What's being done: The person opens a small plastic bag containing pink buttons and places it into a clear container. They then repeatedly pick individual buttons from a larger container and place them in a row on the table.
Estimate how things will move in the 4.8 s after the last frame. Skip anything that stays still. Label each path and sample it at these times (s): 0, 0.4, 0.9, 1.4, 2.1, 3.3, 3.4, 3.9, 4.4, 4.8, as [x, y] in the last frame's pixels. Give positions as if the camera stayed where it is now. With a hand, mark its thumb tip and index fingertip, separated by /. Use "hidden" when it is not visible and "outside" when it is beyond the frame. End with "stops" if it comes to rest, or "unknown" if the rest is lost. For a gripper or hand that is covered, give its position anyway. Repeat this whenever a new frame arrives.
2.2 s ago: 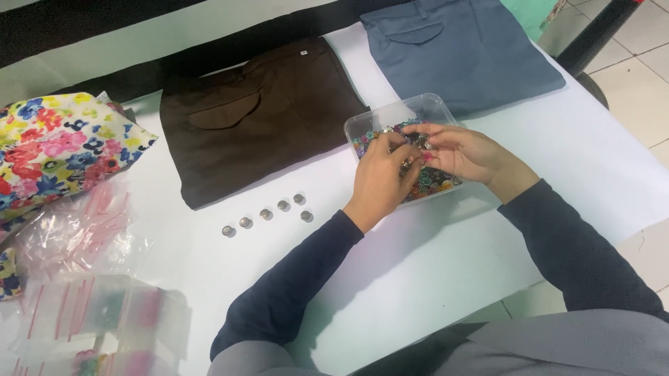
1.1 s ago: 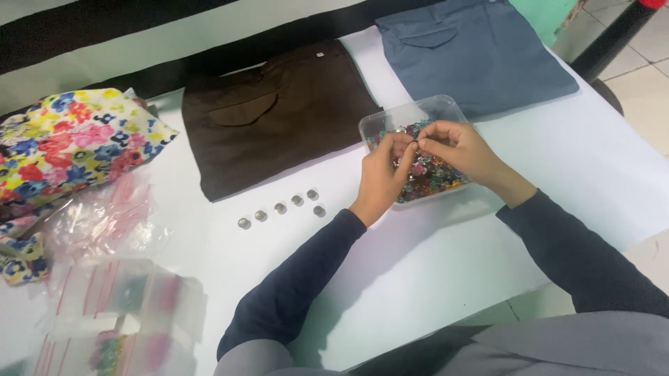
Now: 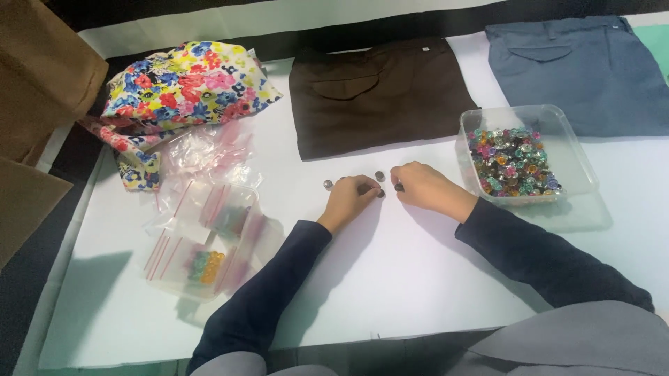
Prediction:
left hand: [377, 191]/[379, 187] [379, 189]/[380, 184] [413, 158]/[410, 149] [498, 197]/[493, 175] [482, 183]/[483, 168] [511, 171]/[516, 159] [508, 172]/[513, 161] [535, 160]/[521, 148] [532, 148]/[531, 134] [462, 140]/[465, 136]
right hand: [403, 191]/[398, 185] [404, 190]/[400, 185] [445, 159]/[442, 149] [507, 208]/[496, 158] [508, 187]/[498, 162] [526, 135]/[503, 137] [531, 135]/[507, 138] [541, 128]/[506, 122] [547, 124]/[520, 112] [481, 113]/[488, 114]

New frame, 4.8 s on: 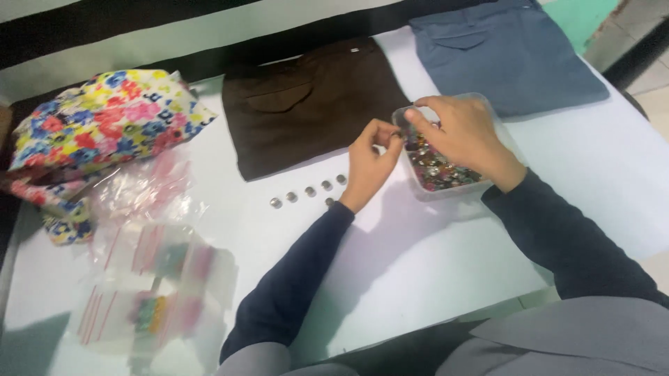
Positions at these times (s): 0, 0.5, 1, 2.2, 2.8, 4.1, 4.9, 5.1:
round dark metallic button: [398, 135] [300, 211] [310, 208] [302, 206] stops
left hand: [397, 137]/[399, 133] [298, 213]/[300, 207] [308, 206]/[311, 202] [379, 168]/[377, 155] [434, 188]/[427, 158] [431, 149]/[429, 125] [448, 157]/[444, 147] [445, 160]/[443, 149]
right hand: [407, 109]/[417, 108] [329, 189]/[321, 185] [330, 201]/[326, 199] [392, 142]/[395, 139] [443, 189]/[428, 153] [446, 138]/[438, 137] [453, 127]/[435, 131] [455, 126]/[435, 132]

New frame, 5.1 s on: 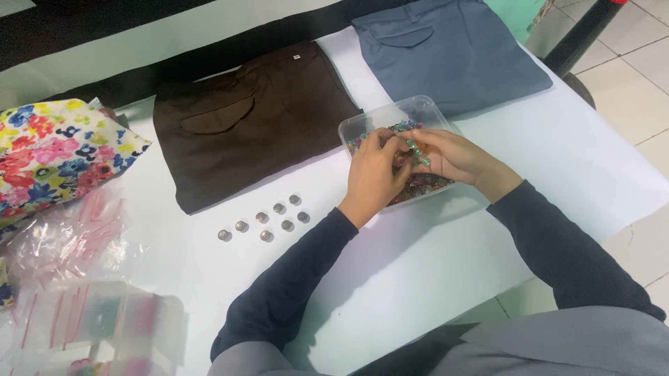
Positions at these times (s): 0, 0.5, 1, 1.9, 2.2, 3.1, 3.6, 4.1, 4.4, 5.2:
round dark metallic button: hidden hidden hidden [236, 234] [247, 232] [251, 228] [251, 225] [248, 227] [244, 229] hidden
left hand: [406, 163]/[403, 152] [403, 155]/[404, 148] [389, 149]/[387, 141] [242, 239]/[237, 230] [247, 238]/[245, 228] [249, 234]/[244, 224] [250, 231]/[248, 223] [244, 237]/[246, 229] [240, 238]/[242, 230] [266, 192]/[260, 183]
right hand: [411, 128]/[393, 135] [407, 130]/[393, 143] [406, 144]/[398, 128] [255, 216]/[255, 211] [268, 219]/[260, 212] [269, 218]/[268, 216] [265, 221]/[263, 216] [267, 221]/[266, 216] [267, 221]/[267, 216] [291, 172]/[295, 162]

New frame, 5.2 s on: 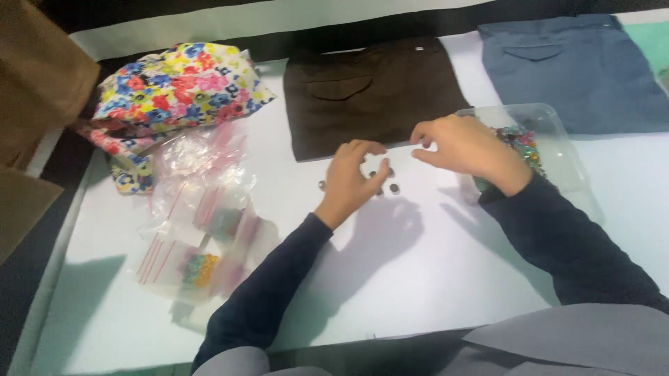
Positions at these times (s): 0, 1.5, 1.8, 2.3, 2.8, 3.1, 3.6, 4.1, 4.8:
left hand: [387, 162]/[383, 154] [478, 172]/[479, 158] [486, 144]/[485, 132] [497, 144]/[495, 133] [507, 157]/[507, 149] [504, 155]/[502, 149] [506, 157]/[516, 146] [510, 159]/[513, 153] [508, 146]/[508, 141]
right hand: [416, 150]/[418, 143] [504, 181]/[490, 161] [505, 158]/[498, 150] [518, 155]/[504, 143] [520, 158]/[508, 143] [522, 158]/[508, 143] [518, 156]/[503, 142] [520, 158]/[504, 145] [511, 149]/[511, 146]

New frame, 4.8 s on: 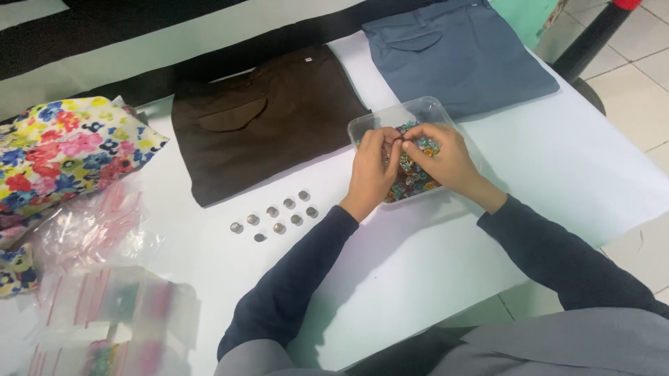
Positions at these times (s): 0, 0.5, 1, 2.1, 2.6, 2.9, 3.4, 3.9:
round dark metallic button: [402, 139] [291, 173] [231, 247] hidden hidden hidden [246, 238] hidden
small clear plastic zip bag: hidden hidden hidden [169, 242] [170, 238] [180, 226] [216, 166] [256, 176]
left hand: [398, 142]/[397, 138] [297, 177]/[298, 170] [239, 238]/[240, 240] [190, 249]/[177, 243] [176, 254]/[169, 239] [201, 237]/[198, 238] [207, 182]/[213, 174] [259, 187]/[223, 165]
right hand: [403, 143]/[403, 140] [301, 172]/[298, 170] [249, 233]/[255, 233] [182, 250]/[175, 245] [201, 246]/[192, 241] [210, 236]/[205, 229] [239, 156]/[231, 149] [272, 171]/[283, 179]

